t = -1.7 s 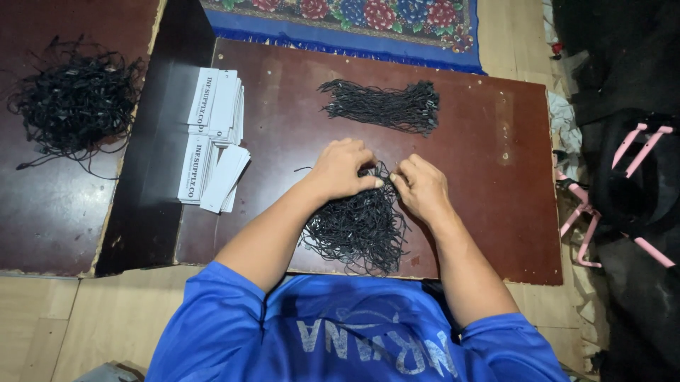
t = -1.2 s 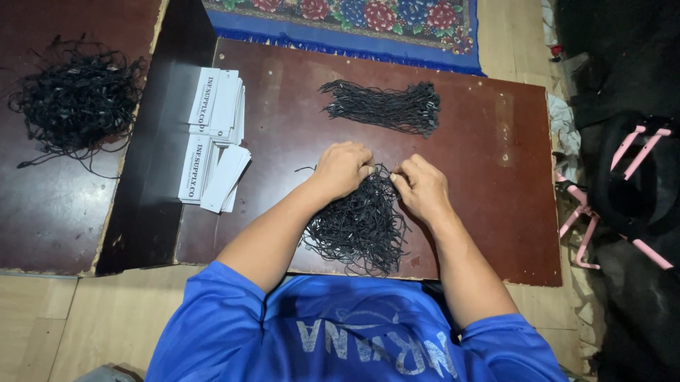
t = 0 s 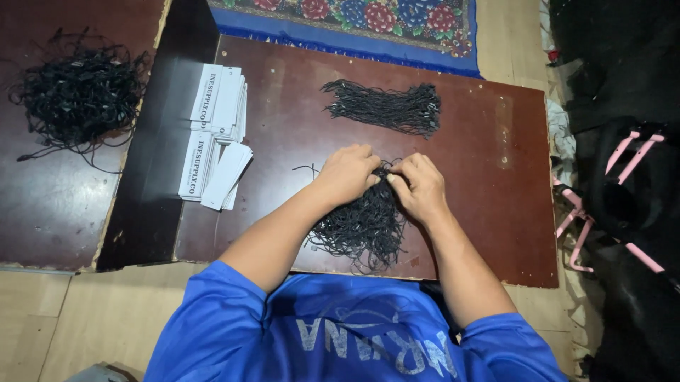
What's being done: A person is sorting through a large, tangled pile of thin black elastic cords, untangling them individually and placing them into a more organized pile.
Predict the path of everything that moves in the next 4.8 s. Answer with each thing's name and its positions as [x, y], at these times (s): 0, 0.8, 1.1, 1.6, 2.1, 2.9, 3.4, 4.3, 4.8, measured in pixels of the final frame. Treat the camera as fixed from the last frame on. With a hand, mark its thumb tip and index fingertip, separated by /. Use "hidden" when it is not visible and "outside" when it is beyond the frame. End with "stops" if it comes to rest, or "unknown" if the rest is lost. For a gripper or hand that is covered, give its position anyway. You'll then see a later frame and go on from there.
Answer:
left hand: [375, 181]/[372, 170] [369, 159]/[360, 158] [366, 161]/[361, 159] [376, 176]/[381, 169] [373, 175]/[368, 169] [381, 175]/[375, 173] [386, 176]/[381, 166] [382, 177]/[375, 175] [381, 175]/[375, 175]
right hand: [389, 175]/[391, 172] [373, 190]/[372, 169] [385, 178]/[381, 172] [388, 174]/[386, 161] [388, 174]/[386, 168] [384, 177]/[387, 172] [394, 173]/[393, 171] [390, 174]/[388, 172] [393, 174]/[386, 170]

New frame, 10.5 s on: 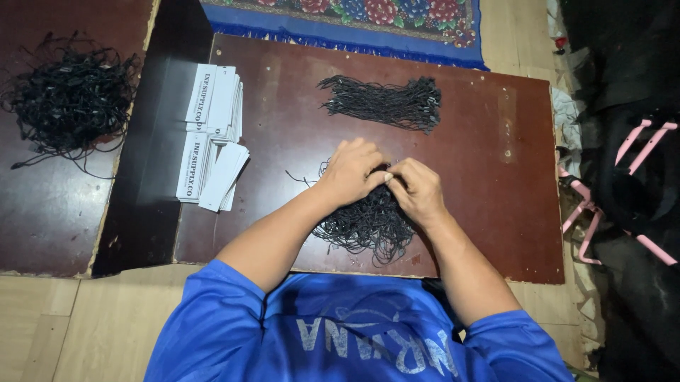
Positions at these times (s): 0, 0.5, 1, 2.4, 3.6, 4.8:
left hand: [388, 176]/[383, 165] [383, 175]/[379, 173] [379, 172]/[378, 171] [377, 165]/[385, 162] [378, 169]/[392, 162] [374, 159]/[383, 153]
right hand: [386, 175]/[387, 174] [391, 171]/[393, 168] [401, 164]/[397, 160] [395, 168]/[397, 157] [387, 174]/[388, 156] [405, 161]/[404, 158]

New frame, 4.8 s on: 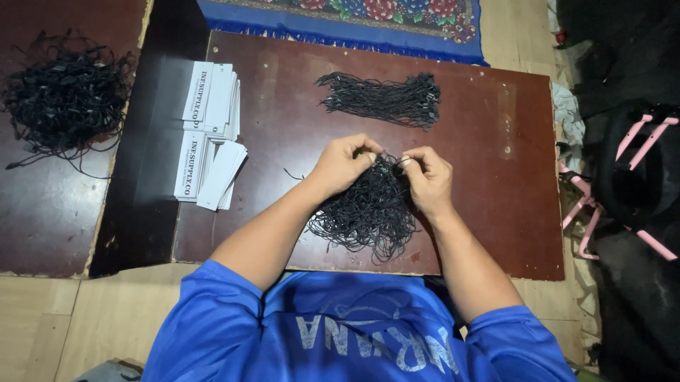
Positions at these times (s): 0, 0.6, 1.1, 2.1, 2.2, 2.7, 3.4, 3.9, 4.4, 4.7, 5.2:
thin black elastic cord: [391, 159] [384, 170] [386, 156] [385, 149] [384, 138] [380, 127] [382, 126] [383, 129] [382, 137] [384, 137] [381, 130]
left hand: [373, 156]/[382, 150] [382, 170]/[395, 158] [375, 165]/[373, 163] [365, 139]/[362, 145] [358, 131]/[358, 140] [339, 131]/[334, 128] [346, 140]/[348, 132] [349, 145]/[349, 125] [348, 146]/[343, 124] [346, 147]/[338, 122] [346, 144]/[335, 118]
right hand: [405, 158]/[403, 155] [383, 174]/[387, 169] [400, 159]/[395, 151] [410, 153]/[406, 153] [417, 149]/[414, 145] [419, 145]/[419, 136] [427, 153]/[421, 148] [423, 153]/[419, 148] [423, 153]/[419, 145] [442, 146]/[436, 137] [431, 154]/[428, 143]

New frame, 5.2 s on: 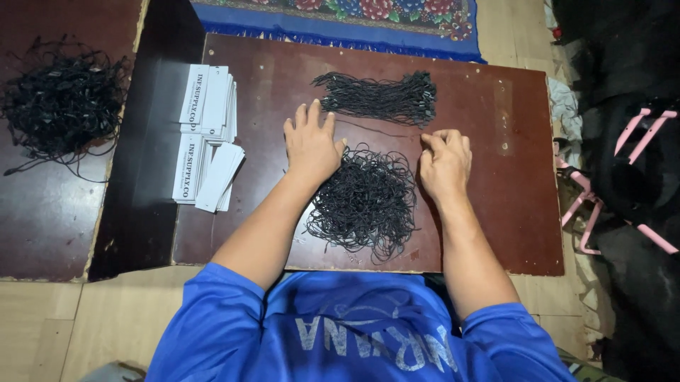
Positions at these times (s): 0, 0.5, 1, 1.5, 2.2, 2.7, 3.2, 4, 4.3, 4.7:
thin black elastic cord: hidden hidden hidden hidden hidden hidden [381, 170] [394, 151] [392, 152] [388, 149]
left hand: [343, 144]/[330, 119] [348, 140]/[332, 106] [362, 141]/[358, 119] [373, 158]/[369, 156] [380, 173]/[383, 157] [382, 172]/[385, 154] [383, 176]/[385, 171] [377, 163]/[374, 163] [373, 159]/[380, 151] [363, 149]/[372, 141]
right hand: [428, 153]/[424, 142] [417, 147]/[426, 130] [401, 145]/[400, 129] [392, 169]/[389, 162] [390, 166]/[392, 165] [394, 162]/[392, 159] [380, 172]/[382, 171] [414, 148]/[414, 147] [410, 149]/[411, 147] [409, 149]/[405, 145]

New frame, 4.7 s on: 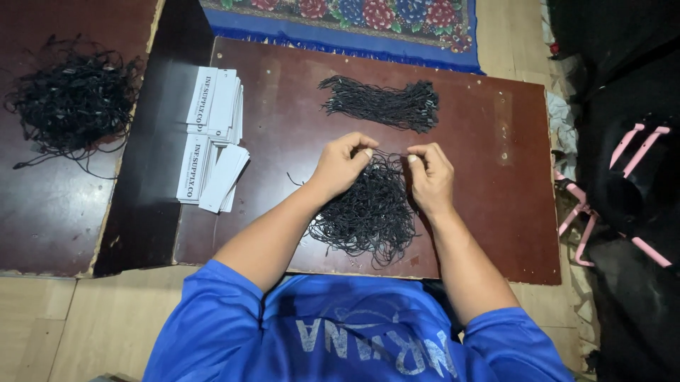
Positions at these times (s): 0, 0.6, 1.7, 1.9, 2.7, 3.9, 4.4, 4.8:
thin black elastic cord: [392, 154] [392, 157] [395, 156] [396, 154] [424, 179] [411, 161] [387, 133] [386, 127]
left hand: [368, 153]/[377, 146] [374, 159]/[379, 153] [372, 160]/[371, 159] [428, 336]/[467, 342] [379, 235]/[383, 238] [417, 174]/[415, 135] [337, 125]/[331, 124] [340, 122]/[333, 119]
right hand: [413, 154]/[410, 151] [408, 156]/[407, 152] [411, 152]/[407, 151] [412, 153]/[407, 155] [438, 180]/[432, 179] [414, 152]/[411, 148] [438, 137]/[437, 133] [432, 136]/[432, 132]

